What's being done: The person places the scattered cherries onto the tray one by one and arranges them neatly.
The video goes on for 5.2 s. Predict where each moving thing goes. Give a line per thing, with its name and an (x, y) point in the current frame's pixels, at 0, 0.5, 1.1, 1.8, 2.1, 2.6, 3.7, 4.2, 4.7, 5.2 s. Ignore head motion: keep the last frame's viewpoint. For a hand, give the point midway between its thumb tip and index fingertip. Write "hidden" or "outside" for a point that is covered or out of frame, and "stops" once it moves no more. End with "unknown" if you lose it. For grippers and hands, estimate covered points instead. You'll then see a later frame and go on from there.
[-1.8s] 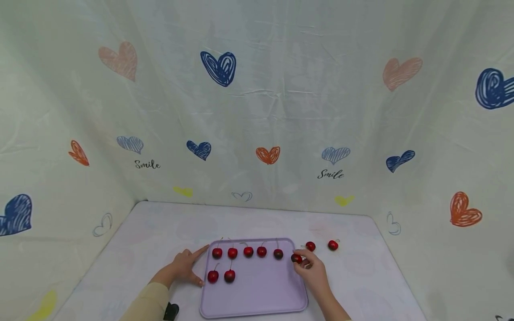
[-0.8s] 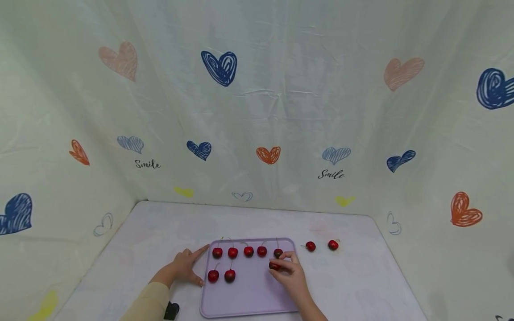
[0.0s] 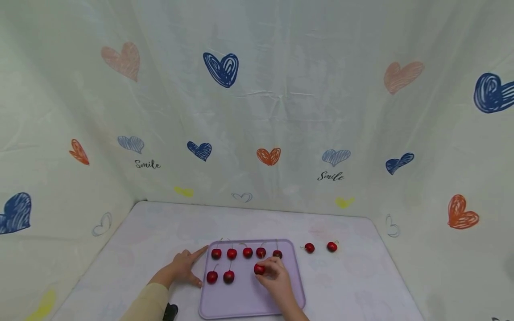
red cherry: (259, 269) (252, 274) (247, 276) stops
right hand: (254, 274) (247, 278) (243, 281) (242, 280) (243, 279) (243, 280) (261, 271) (282, 264) (299, 256) (302, 251)

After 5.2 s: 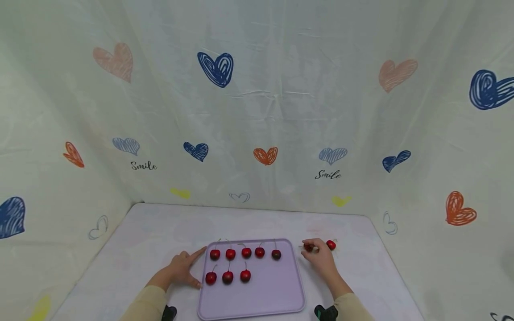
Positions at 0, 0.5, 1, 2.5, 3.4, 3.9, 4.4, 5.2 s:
red cherry: (308, 247) (309, 249) (311, 251) (269, 271) (263, 272) stops
right hand: (301, 251) (301, 255) (305, 257) (266, 276) (260, 276) stops

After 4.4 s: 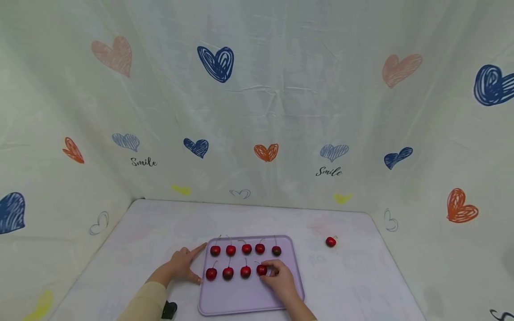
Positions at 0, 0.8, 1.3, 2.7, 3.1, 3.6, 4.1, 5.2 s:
right hand: (259, 276) (259, 275) (259, 275) (258, 275) (265, 271) (293, 260) (316, 254) (331, 246)

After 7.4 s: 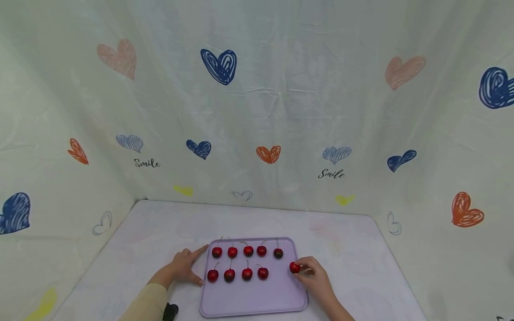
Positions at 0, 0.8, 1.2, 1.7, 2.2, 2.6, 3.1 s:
red cherry: (295, 267) (279, 272) stops
right hand: (293, 273) (276, 279) stops

